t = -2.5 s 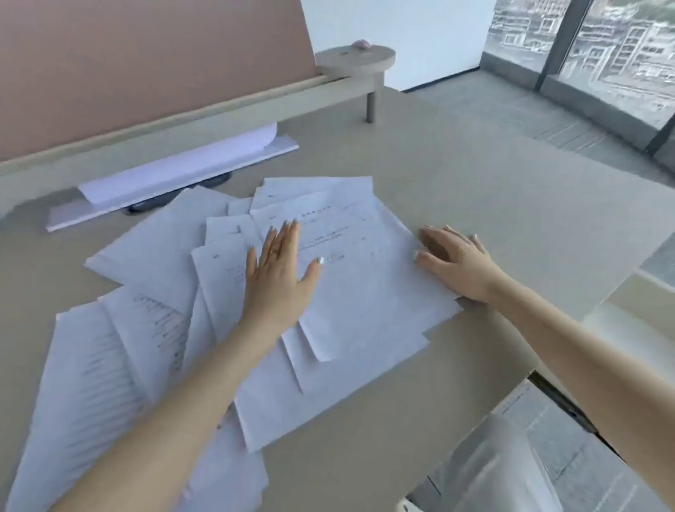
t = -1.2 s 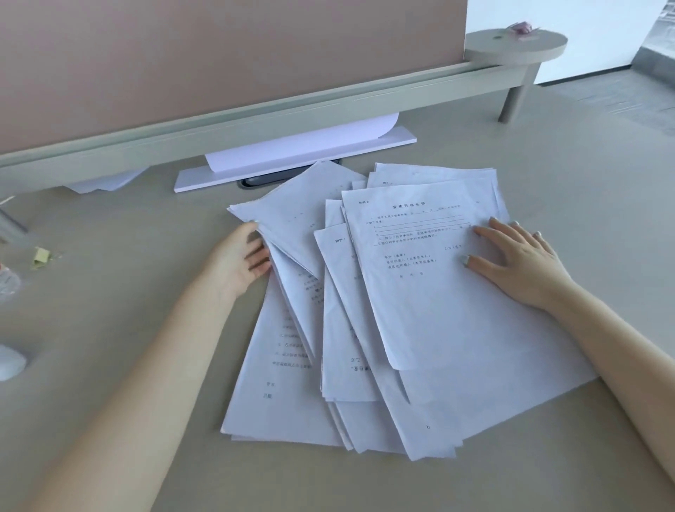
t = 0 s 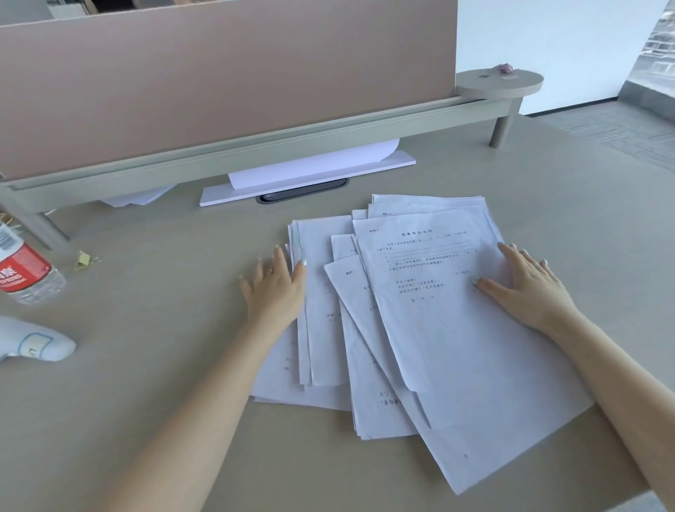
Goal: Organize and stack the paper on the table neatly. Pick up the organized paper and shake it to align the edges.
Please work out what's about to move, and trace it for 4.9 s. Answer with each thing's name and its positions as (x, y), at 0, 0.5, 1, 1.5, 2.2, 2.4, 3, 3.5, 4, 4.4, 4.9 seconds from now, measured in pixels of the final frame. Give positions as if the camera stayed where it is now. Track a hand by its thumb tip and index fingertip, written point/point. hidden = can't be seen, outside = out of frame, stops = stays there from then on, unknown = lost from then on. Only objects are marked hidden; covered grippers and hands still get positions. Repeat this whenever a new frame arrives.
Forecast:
stack of white printed papers: (411, 322) (414, 327) (423, 342) (526, 116) (633, 105) (616, 185) outside outside outside outside outside
left hand: (296, 267)/(280, 253) (337, 259)/(315, 246) (370, 297)/(378, 276) (447, 109)/(462, 94) (555, 22)/(538, 35) (551, 118)/(528, 109) (631, 68)/(610, 60) (641, 59)/(660, 39) (652, 44)/outside (602, 173)/(628, 169) (629, 215)/(649, 209)
right hand: (476, 278)/(498, 241) (467, 283)/(503, 248) (475, 308)/(482, 274) (635, 124)/(618, 120) outside outside outside outside outside outside outside

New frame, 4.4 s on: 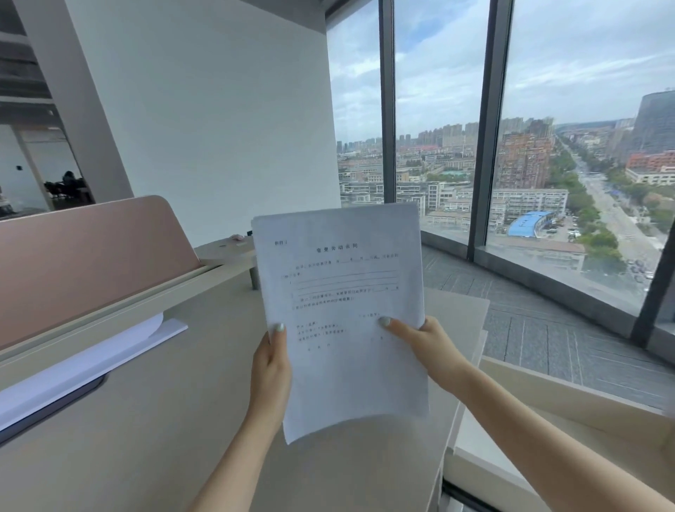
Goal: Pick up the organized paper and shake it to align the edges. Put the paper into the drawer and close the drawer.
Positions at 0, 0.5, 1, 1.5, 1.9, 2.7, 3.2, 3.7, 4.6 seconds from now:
stack of white printed papers: (346, 319) (366, 336) (528, 366) (592, 395) (624, 425) (544, 454) (556, 453) stops
beige desk drawer: (548, 438) (548, 438) (548, 438) (548, 438) (548, 438) (548, 438) (548, 438) outside (587, 479)
left hand: (282, 321)/(296, 312) (309, 342)/(321, 331) (456, 366)/(467, 366) (585, 425)/(584, 409) outside/(536, 497) outside/(527, 493) outside/(537, 482) (532, 464)/(520, 407) (440, 427)/(440, 399)
right hand: (381, 320)/(374, 323) (406, 343)/(396, 348) outside/(607, 350) (666, 475)/(661, 455) outside (626, 480)/(646, 485) outside/(664, 452) outside outside

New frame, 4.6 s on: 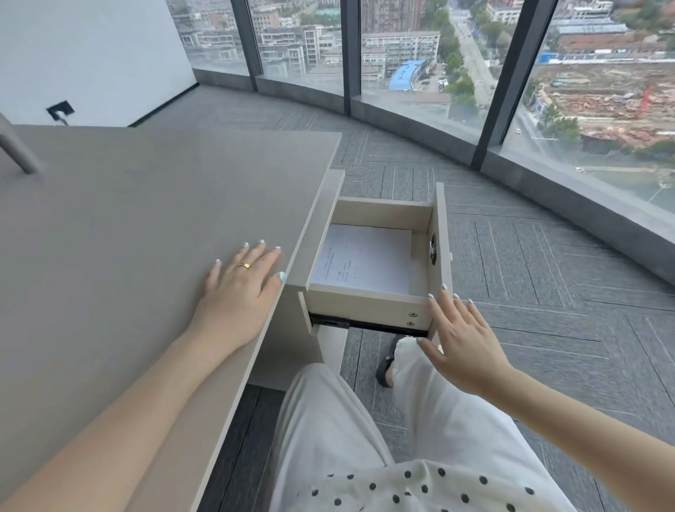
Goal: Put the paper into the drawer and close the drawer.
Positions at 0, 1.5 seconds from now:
beige desk drawer: (364, 264) (330, 250)
right hand: (421, 335)/(430, 291) (312, 339)/(298, 294)

